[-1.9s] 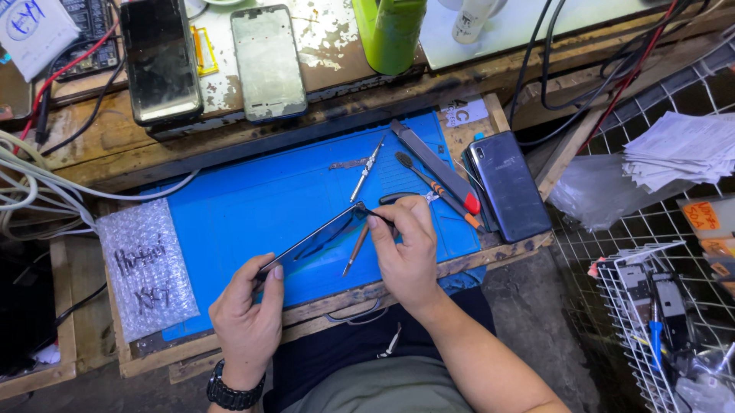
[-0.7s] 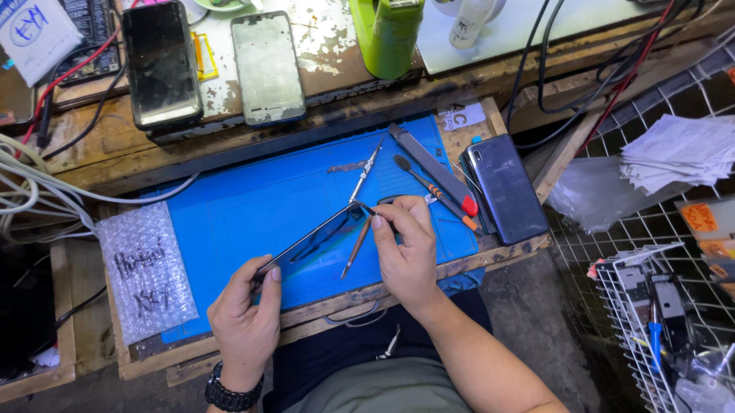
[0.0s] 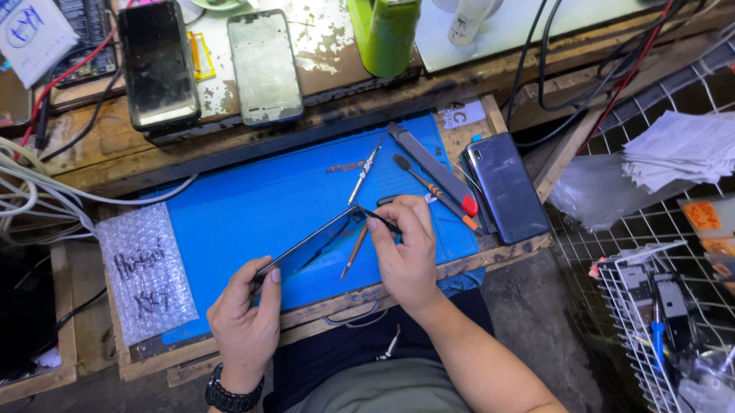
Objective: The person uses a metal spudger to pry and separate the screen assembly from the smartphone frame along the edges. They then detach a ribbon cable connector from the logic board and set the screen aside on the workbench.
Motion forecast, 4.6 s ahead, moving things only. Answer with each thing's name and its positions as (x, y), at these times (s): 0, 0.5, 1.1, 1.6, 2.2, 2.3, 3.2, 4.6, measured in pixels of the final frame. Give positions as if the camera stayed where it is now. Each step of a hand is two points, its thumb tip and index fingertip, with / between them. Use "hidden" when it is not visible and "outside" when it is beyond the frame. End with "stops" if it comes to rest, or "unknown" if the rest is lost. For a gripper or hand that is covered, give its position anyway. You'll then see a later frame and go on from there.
phone screen assembly with ribbon cable: (307, 243) (308, 247) (328, 257) (335, 252) (338, 249) (338, 249) (334, 252) (324, 255)
black curved metal tweezers: (384, 221) (379, 221) (382, 232) (378, 233) (383, 233) (384, 232) (380, 228) (372, 233)
left hand: (275, 272)/(264, 256) (278, 275)/(271, 262) (319, 274)/(317, 261) (324, 269)/(321, 257) (325, 270)/(323, 255) (325, 270)/(322, 255) (320, 272)/(319, 259) (316, 269)/(311, 258)
right hand: (370, 221)/(376, 214) (370, 223)/(365, 204) (368, 237)/(369, 220) (373, 240)/(374, 219) (371, 233)/(379, 222) (371, 232)/(377, 222) (374, 228)/(378, 212) (370, 235)/(368, 217)

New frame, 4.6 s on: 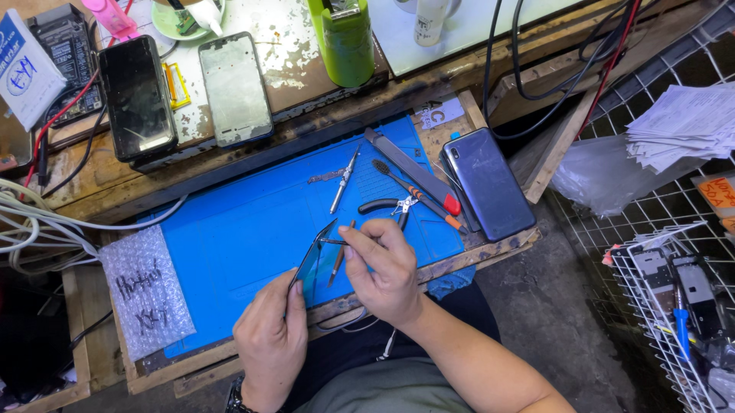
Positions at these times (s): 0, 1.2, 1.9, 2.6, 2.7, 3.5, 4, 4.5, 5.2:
phone screen assembly with ribbon cable: (305, 267) (310, 268) (309, 266) (273, 259) (272, 261) (310, 293) (310, 304) (309, 306) (292, 288)
black curved metal tweezers: (349, 243) (349, 240) (353, 237) (356, 248) (349, 246) (382, 265) hidden hidden (354, 310)
left hand: (299, 282)/(293, 271) (303, 287)/(297, 274) (299, 287)/(294, 274) (265, 289)/(241, 265) (268, 287)/(248, 266) (287, 309)/(254, 266) (280, 316)/(260, 279) (277, 318)/(257, 281) (306, 318)/(277, 281)
right hand: (349, 245)/(343, 227) (347, 243)/(346, 226) (352, 240)/(351, 222) (350, 253)/(346, 235) (350, 257)/(344, 240) (388, 272)/(380, 258) (377, 271)/(371, 265) (370, 274)/(365, 265) (371, 273)/(360, 273)

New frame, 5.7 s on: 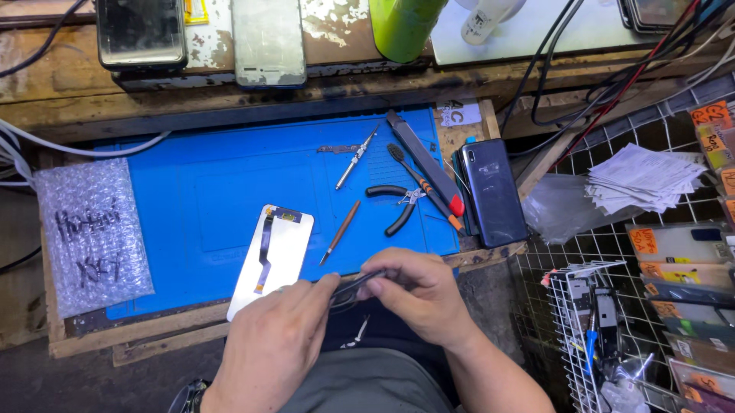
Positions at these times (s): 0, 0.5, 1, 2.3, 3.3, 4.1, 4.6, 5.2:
black curved metal tweezers: (354, 285) (344, 311) (352, 325) (367, 319) (370, 315) (316, 314) (345, 308) (258, 306)
left hand: (327, 307)/(331, 278) (343, 328)/(329, 322) (331, 350)/(336, 321) (336, 354)/(348, 313) (345, 352)/(354, 310) (301, 330)/(297, 309) (336, 329)/(330, 308) (254, 316)/(250, 289)
right hand: (374, 285)/(366, 272) (356, 321)/(356, 308) (365, 326)/(365, 316) (390, 325)/(376, 308) (386, 309)/(381, 302) (441, 265)/(438, 263) (372, 307)/(366, 284) (462, 312)/(459, 304)

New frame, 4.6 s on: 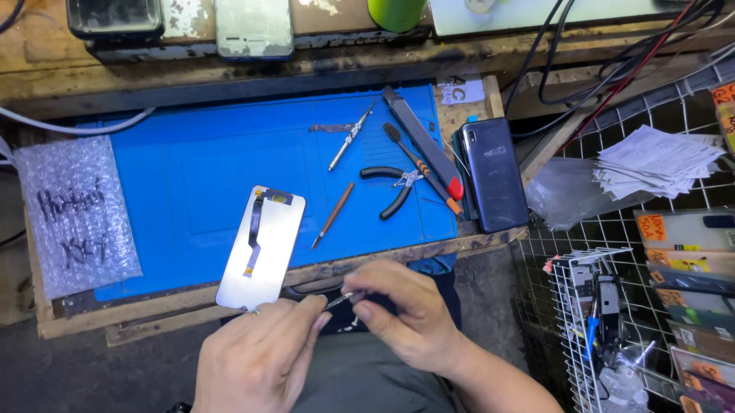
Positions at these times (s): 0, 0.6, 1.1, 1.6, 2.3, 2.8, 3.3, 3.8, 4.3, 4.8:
phone screen assembly with ribbon cable: (261, 249) (261, 249) (261, 249) (267, 244) (275, 251) (312, 257) (321, 268) (322, 263) stops
black curved metal tweezers: (333, 303) (242, 298) (357, 310) (394, 263) (366, 269) (384, 272) (361, 295) (348, 300) (341, 304) (340, 300)
left hand: (323, 324)/(317, 303) (237, 309)/(234, 281) (357, 314)/(352, 294) (259, 235)/(212, 192) (280, 234)/(240, 219) (306, 262)/(291, 258) (314, 290)/(302, 288) (315, 288)/(303, 287) stops
right hand: (361, 303)/(355, 278) (457, 309)/(455, 301) (375, 327)/(364, 291) (409, 257)/(394, 231) (365, 271)/(354, 251) (383, 278)/(376, 249) (365, 314)/(353, 274) (352, 325)/(342, 283) (345, 327)/(330, 287) (345, 321)/(332, 281)

